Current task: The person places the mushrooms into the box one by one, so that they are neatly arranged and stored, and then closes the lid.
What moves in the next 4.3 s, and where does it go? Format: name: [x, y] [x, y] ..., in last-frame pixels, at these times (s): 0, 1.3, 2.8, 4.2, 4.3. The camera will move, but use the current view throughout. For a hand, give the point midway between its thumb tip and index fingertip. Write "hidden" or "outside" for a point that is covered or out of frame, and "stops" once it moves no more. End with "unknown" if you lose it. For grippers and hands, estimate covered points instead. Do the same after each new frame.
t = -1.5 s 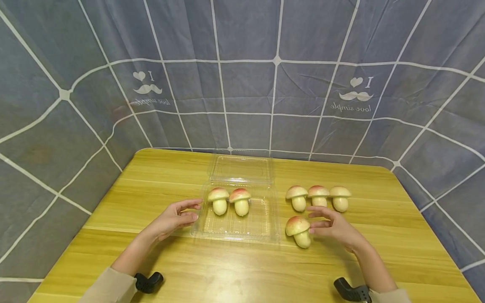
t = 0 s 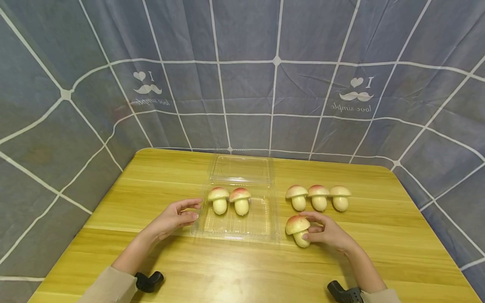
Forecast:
toy mushroom with red-tinted cap: [299, 230] [297, 228] [288, 206] [265, 199] [265, 199]
right hand: [300, 226] [299, 224] [289, 201] [264, 194] [263, 194]

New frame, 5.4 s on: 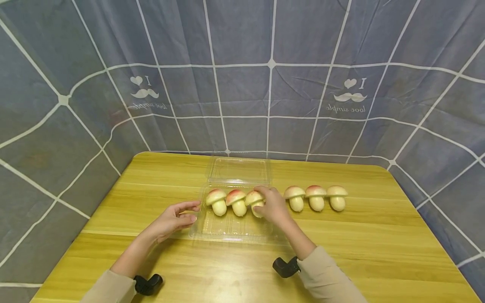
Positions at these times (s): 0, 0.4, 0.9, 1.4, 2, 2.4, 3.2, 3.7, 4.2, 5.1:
right hand: [252, 199] [251, 199] [252, 202] [252, 201] [255, 199] [265, 194] [305, 190] [323, 191] [337, 194] [343, 197]

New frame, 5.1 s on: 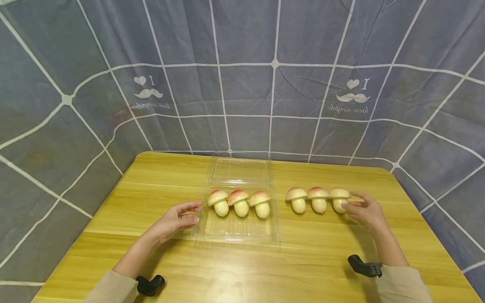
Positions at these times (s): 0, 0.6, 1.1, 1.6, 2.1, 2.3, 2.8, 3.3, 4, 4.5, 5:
toy mushroom with pale cap: [339, 199] [340, 199] [340, 199] [341, 199] [344, 201] [345, 202] [344, 201] [341, 199] [330, 199] [321, 198] [310, 197]
right hand: [345, 198] [342, 198] [342, 197] [341, 198] [346, 200] [347, 200] [346, 200] [343, 197] [333, 196] [324, 196] [313, 195]

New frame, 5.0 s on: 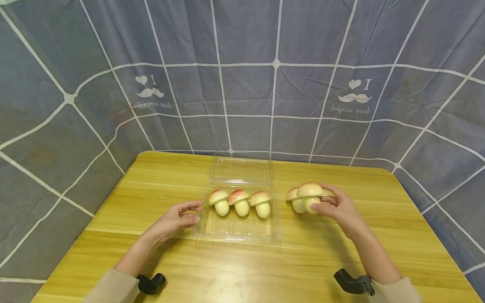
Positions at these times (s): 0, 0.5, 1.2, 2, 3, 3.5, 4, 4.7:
toy mushroom with pale cap: [311, 197] [290, 199] [263, 205] [240, 211] [225, 217] [221, 219] [218, 219] [216, 220]
right hand: [314, 195] [292, 197] [265, 202] [240, 209] [225, 215] [220, 217] [217, 218] [215, 220]

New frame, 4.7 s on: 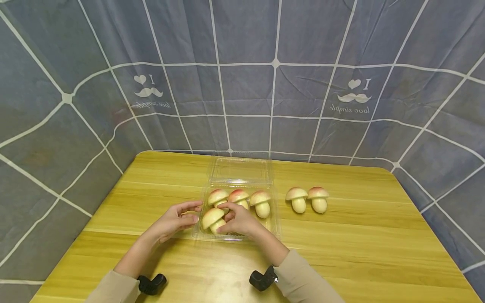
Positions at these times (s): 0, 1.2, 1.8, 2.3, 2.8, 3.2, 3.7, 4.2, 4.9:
right hand: [214, 220] [214, 222] [215, 221] [217, 219] [220, 218] [226, 216] [236, 213] [246, 212] [257, 209]

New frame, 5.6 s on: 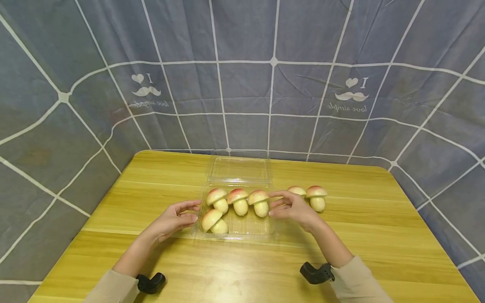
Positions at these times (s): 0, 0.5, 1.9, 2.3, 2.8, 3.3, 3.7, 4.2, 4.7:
right hand: [267, 204] [277, 205] [301, 206] [308, 205] [313, 204] [318, 202] [321, 201] [321, 197] [321, 196]

